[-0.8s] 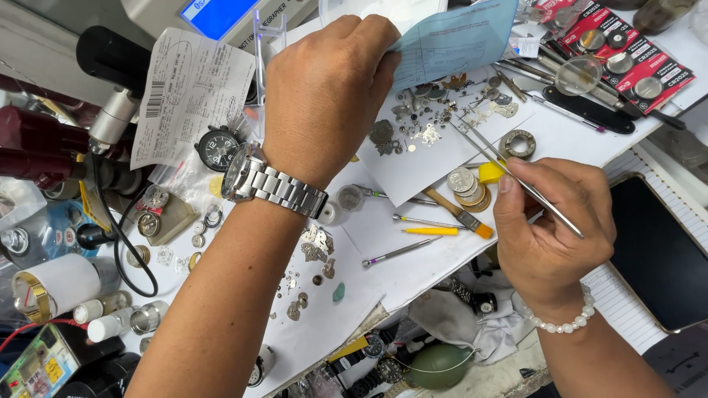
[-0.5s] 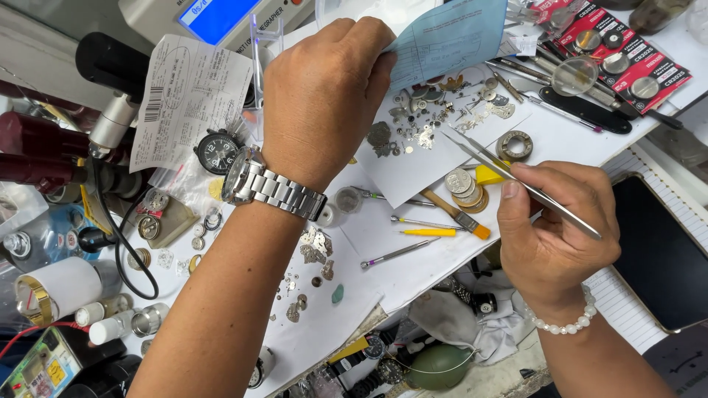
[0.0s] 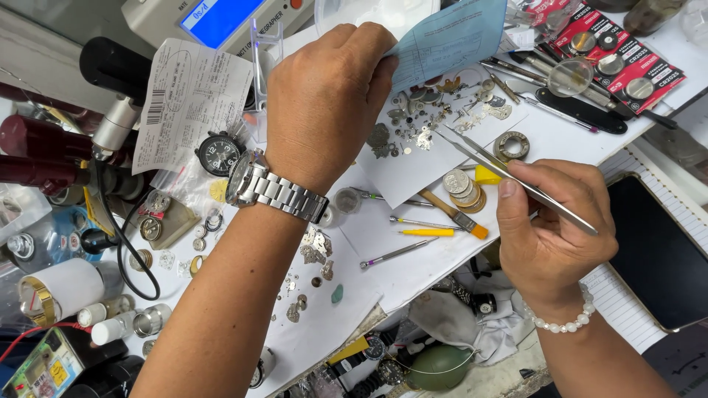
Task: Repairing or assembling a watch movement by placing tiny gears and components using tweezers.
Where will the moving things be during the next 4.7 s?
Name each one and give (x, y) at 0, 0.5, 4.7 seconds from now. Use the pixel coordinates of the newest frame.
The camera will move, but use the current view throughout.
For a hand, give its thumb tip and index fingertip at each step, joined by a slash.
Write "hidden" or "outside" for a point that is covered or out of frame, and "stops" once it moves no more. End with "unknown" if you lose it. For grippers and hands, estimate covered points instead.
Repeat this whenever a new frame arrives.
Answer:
metal tweezers: (518, 180) (618, 184) hidden
light blue paper slip: (448, 40) (446, 41) (174, 376)
left hand: (379, 60)/(375, 63) (378, 56)/(372, 61) outside
right hand: (512, 177)/(520, 165) (618, 180)/(618, 158) unknown

